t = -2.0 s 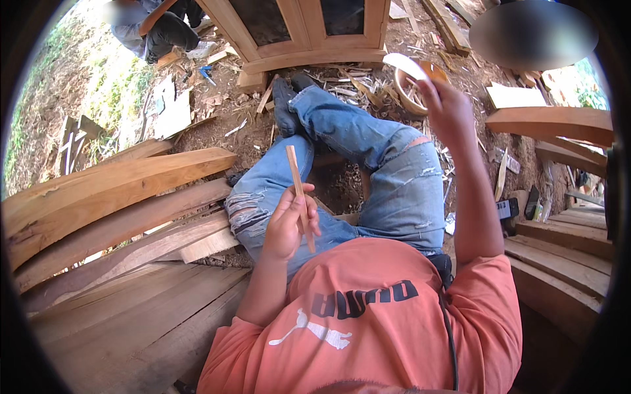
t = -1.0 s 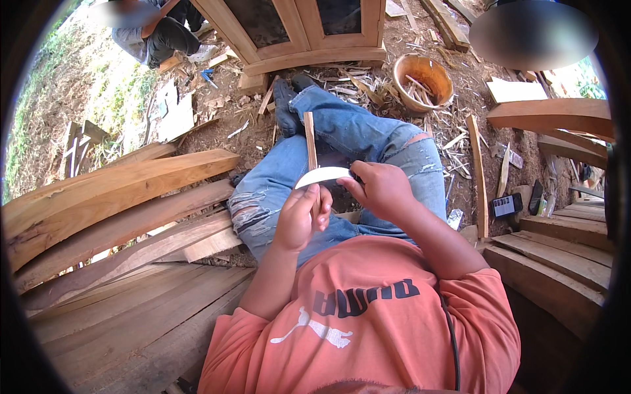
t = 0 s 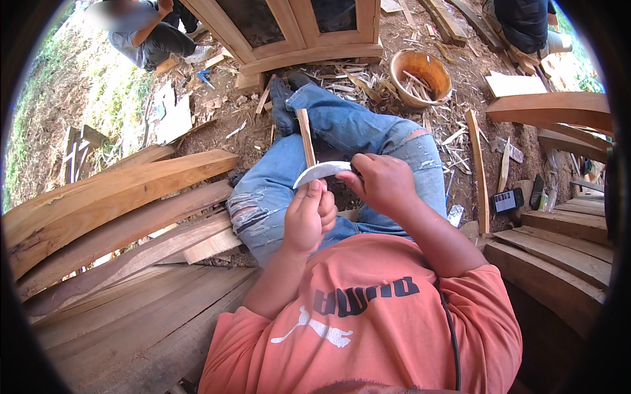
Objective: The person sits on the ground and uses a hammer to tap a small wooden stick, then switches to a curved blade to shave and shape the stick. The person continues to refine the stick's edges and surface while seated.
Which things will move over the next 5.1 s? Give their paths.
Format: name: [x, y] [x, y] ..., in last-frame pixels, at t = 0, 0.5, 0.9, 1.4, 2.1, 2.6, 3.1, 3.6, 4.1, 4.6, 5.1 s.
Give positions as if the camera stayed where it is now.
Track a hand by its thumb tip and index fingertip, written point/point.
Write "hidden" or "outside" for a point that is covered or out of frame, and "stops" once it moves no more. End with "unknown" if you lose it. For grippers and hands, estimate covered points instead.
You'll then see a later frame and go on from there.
thin wooden stick: [310, 160] [345, 189] [300, 162] [316, 157] [312, 154] [314, 157] [316, 160] [317, 158] [308, 141] [311, 140] [315, 131]
curved knife with wooden handle: [346, 167] [444, 43] [362, 131] [356, 139] [343, 172] [345, 177] [347, 183] [352, 174] [352, 152] [352, 154] [358, 144]
left hand: [312, 179]/[325, 189] [336, 202]/[343, 215] [298, 181]/[315, 183] [310, 182]/[323, 182] [312, 180]/[327, 184] [321, 185]/[332, 194] [324, 190]/[327, 187] [326, 187]/[334, 185] [314, 176]/[331, 175] [315, 174]/[328, 184] [320, 165]/[332, 173]
right hand: [339, 177]/[362, 173] [429, 53]/[429, 65] [360, 139]/[374, 142] [359, 145]/[365, 149] [340, 182]/[352, 176] [341, 185]/[357, 184] [342, 192]/[361, 191] [345, 185]/[361, 175] [340, 165]/[363, 151] [340, 164]/[368, 157] [345, 155]/[376, 150]

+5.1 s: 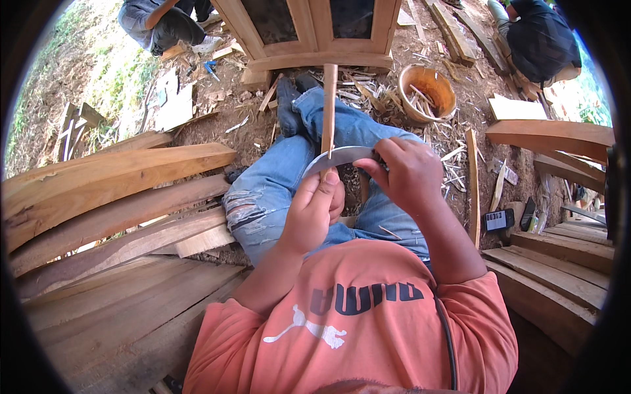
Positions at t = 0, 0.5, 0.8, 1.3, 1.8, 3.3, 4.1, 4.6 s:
thin wooden stick: [328, 136] [325, 142] [328, 155] [311, 159] [326, 160] [348, 154] [344, 174] [335, 158]
curved knife with wooden handle: [369, 154] [354, 169] [351, 184] [357, 188] [356, 188] [373, 166] [379, 140] [362, 170]
left hand: [330, 171]/[341, 180] [315, 173]/[329, 189] [323, 190]/[331, 202] [317, 192]/[326, 198] [325, 195]/[334, 203] [338, 186]/[343, 205] [339, 202]/[346, 214] [331, 189]/[341, 199]
right hand: [355, 163]/[385, 161] [349, 172]/[366, 188] [354, 183]/[367, 206] [353, 194]/[362, 202] [349, 197]/[361, 196] [356, 178]/[384, 172] [364, 146]/[396, 154] [355, 177]/[375, 179]

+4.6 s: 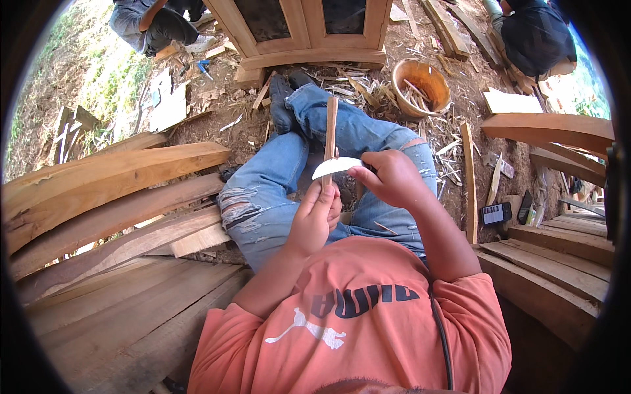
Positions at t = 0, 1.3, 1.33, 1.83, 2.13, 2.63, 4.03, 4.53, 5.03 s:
thin wooden stick: [329, 153] [338, 153] [344, 150] [352, 150] [349, 146] [349, 149] [358, 142] [362, 136] [343, 155]
curved knife with wooden handle: [357, 164] [352, 147] [355, 145] [359, 143] [358, 139] [359, 141] hidden hidden hidden
left hand: [326, 184]/[336, 194] [337, 168]/[337, 175] [339, 167]/[338, 174] [348, 166]/[347, 174] [346, 164]/[347, 174] [348, 166]/[353, 172] [343, 175]/[341, 172] [244, 184]/[231, 186] [296, 184]/[295, 177]
right hand: [350, 172]/[370, 174] [348, 143]/[353, 151] [348, 143]/[351, 151] [351, 153]/[355, 156] [350, 150]/[352, 154] [350, 151]/[352, 153] [355, 132]/[354, 138] [361, 126]/[358, 133] [339, 152]/[337, 155]

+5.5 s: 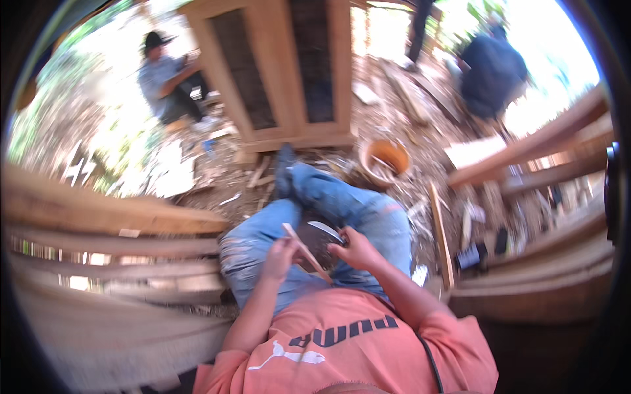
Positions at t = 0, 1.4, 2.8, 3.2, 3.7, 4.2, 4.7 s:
thin wooden stick: [307, 252] [233, 239] [243, 240] [279, 224] [279, 221] [299, 228] [300, 226]
curved knife with wooden handle: [338, 236] [387, 272] [387, 272] [391, 264] [361, 216] [327, 189] [340, 188]
left hand: [294, 240]/[298, 242] [220, 223]/[227, 227] [230, 228]/[233, 229] [262, 225]/[261, 224] [261, 226]/[258, 223] [275, 253]/[273, 245] [290, 244]/[300, 242]
right hand: [331, 246]/[340, 241] [463, 257]/[478, 274] [452, 226]/[463, 223] [389, 272]/[397, 260] [353, 223]/[350, 225] [317, 207]/[317, 196] [336, 195]/[340, 190]

